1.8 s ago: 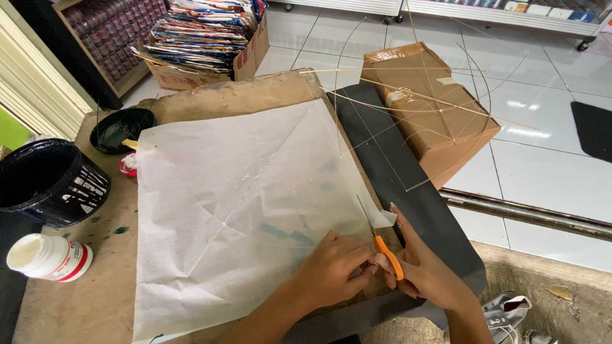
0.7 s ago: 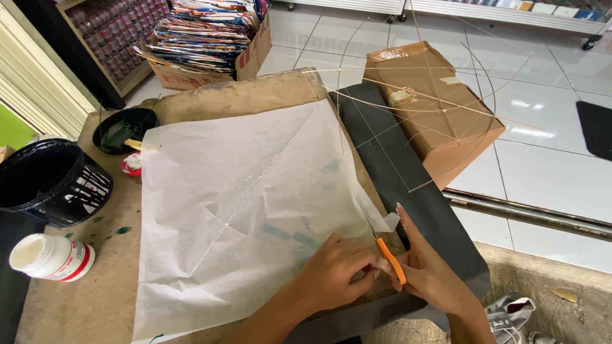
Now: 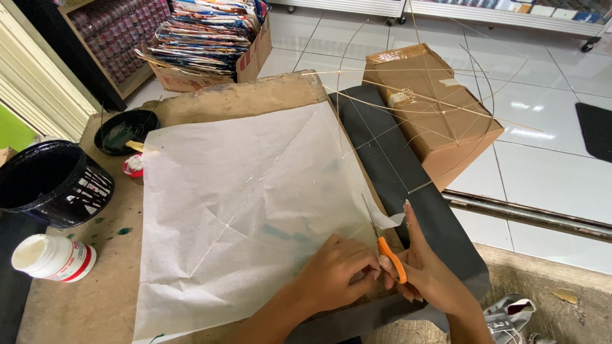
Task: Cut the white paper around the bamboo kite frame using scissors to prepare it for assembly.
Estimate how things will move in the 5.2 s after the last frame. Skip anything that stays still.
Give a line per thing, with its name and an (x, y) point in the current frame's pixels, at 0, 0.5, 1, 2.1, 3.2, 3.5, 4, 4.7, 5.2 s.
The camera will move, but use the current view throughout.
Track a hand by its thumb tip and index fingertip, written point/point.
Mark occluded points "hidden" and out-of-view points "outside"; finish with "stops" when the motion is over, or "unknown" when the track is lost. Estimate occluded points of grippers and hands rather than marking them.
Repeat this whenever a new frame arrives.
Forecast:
orange-handled scissors: (383, 245) (380, 243) (382, 244) (383, 250) (437, 301) (459, 309) (429, 299) (385, 224) (408, 214)
white paper on bamboo kite frame: (251, 212) (251, 212) (247, 210) (254, 213) (254, 213) (260, 219) (261, 220) (262, 217) (259, 226)
left hand: (374, 271)/(371, 275) (371, 269)/(373, 274) (360, 258)/(359, 262) (361, 261)/(354, 219) (340, 295)/(336, 255) (350, 299)/(358, 260) (307, 337)/(313, 284) (220, 300)/(215, 272) (244, 319)/(226, 273)
right hand: (380, 260)/(407, 201) (375, 255)/(397, 199) (379, 262)/(394, 202) (378, 267)/(400, 206) (439, 333)/(464, 242) (468, 343)/(488, 251) (435, 332)/(451, 243) (388, 249)/(398, 198) (414, 237)/(428, 241)

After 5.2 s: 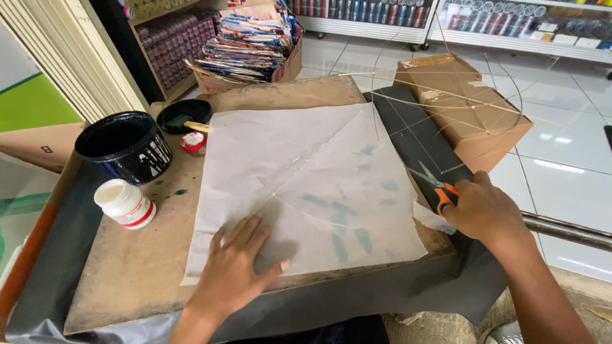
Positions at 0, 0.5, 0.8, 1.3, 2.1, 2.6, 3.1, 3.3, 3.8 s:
orange-handled scissors: (441, 189) (431, 181) (423, 194) stops
white paper on bamboo kite frame: (301, 189) (301, 189) (301, 189) (303, 198) (308, 200) (310, 211) (314, 207) (313, 209) (310, 205)
left hand: (288, 264)/(270, 226) (294, 290)/(278, 226) (294, 305)/(279, 231) (220, 317)/(232, 249) (284, 294)/(281, 256) (291, 301)/(294, 267) (301, 267)/(317, 251) (297, 270)/(315, 253) (295, 265)/(314, 250)
right hand: (448, 206)/(461, 211) (448, 199)/(440, 157) (407, 220)/(406, 167) (392, 278)/(370, 226) (392, 281)/(372, 239) (392, 281)/(362, 259) (390, 272)/(358, 245) (378, 294)/(355, 258) (389, 276)/(366, 239)

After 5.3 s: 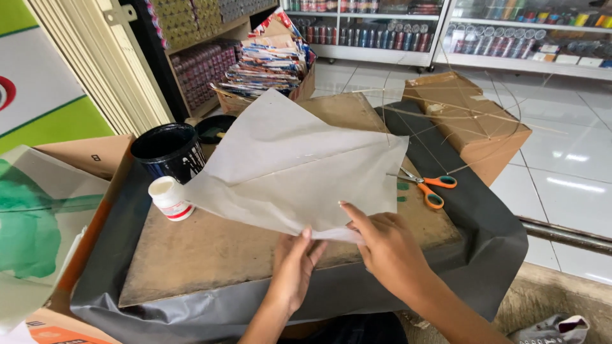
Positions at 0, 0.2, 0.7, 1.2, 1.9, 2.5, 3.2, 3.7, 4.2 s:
white paper on bamboo kite frame: (301, 167) (301, 175) (309, 177) (301, 152) (305, 157) (311, 136) (291, 121) (295, 126) (299, 119)
left hand: (309, 229)/(307, 209) (301, 219)/(297, 208) (304, 211)/(302, 199) (312, 194)/(309, 189) (258, 185)/(277, 165) (302, 149)/(308, 144) (297, 169)/(298, 167) (291, 155)/(297, 150) (298, 139)/(306, 133)
right hand: (362, 238)/(343, 206) (352, 260)/(343, 219) (422, 199)/(415, 170) (417, 187)/(417, 163) (408, 170)/(398, 159) (405, 159)/(390, 149) (417, 159)/(401, 148) (397, 149)/(405, 132) (393, 148)/(394, 129)

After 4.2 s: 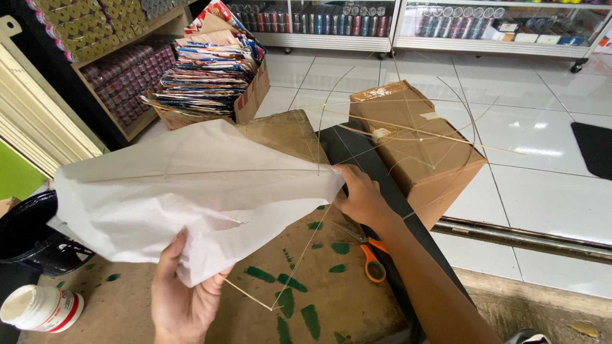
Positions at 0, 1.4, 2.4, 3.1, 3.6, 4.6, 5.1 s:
white paper on bamboo kite frame: (196, 191) outside (221, 254) (235, 261) (228, 258) (225, 247) (221, 252)
left hand: (181, 238)/(193, 226) outside (194, 256)/(188, 219) (165, 290)/(154, 266) outside/(161, 324) (261, 303)/(253, 270) (270, 330)/(270, 284)

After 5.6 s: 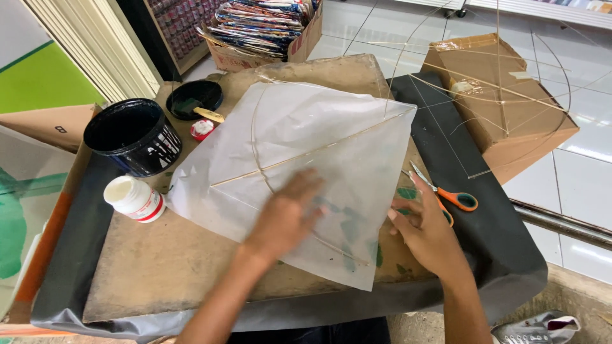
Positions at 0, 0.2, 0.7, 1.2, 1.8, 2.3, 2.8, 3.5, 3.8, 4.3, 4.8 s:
white paper on bamboo kite frame: (301, 167) (304, 169) (308, 176) (309, 200) (304, 203) (308, 202) (303, 207) (293, 208) (296, 206) (294, 212) (297, 212)
left hand: (323, 210)/(325, 180) (283, 190)/(279, 168) (293, 243)/(290, 213) (313, 278)/(316, 259) (343, 275)/(340, 256) (383, 209)/(377, 177) (386, 202)/(378, 174) (378, 163)/(368, 145) (369, 158)/(365, 140) (375, 176)/(366, 152) (400, 259)/(404, 241)
right hand: (396, 213)/(415, 174) (390, 203)/(417, 165) (412, 208)/(427, 173) (409, 189)/(431, 154) (383, 164)/(397, 127) (397, 163)/(414, 128) (394, 171)/(396, 140) (384, 157)/(390, 126) (396, 173)/(390, 139) (404, 211)/(385, 175) (465, 215)/(451, 183)

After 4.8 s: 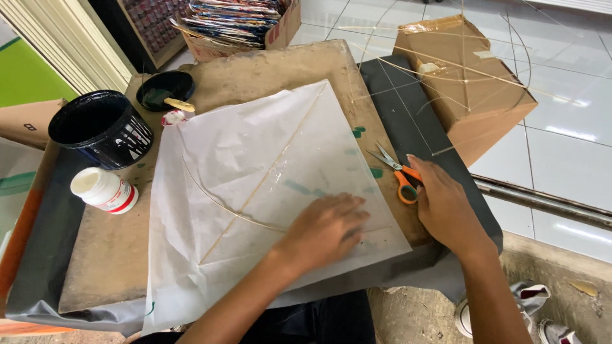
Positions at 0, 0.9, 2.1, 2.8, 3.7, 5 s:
orange-handled scissors: (402, 172) (409, 188) (446, 315) (442, 328) outside (408, 330)
left hand: (363, 234)/(367, 217) (423, 285)/(419, 272) (394, 232)/(389, 219) (407, 265)/(412, 292) (382, 254)/(397, 272) (388, 259)/(394, 274)
right hand: (424, 189)/(409, 159) (401, 197)/(411, 161) (427, 311)/(424, 260) (437, 306)/(416, 287) (414, 321)/(417, 294) (401, 303)/(408, 288)

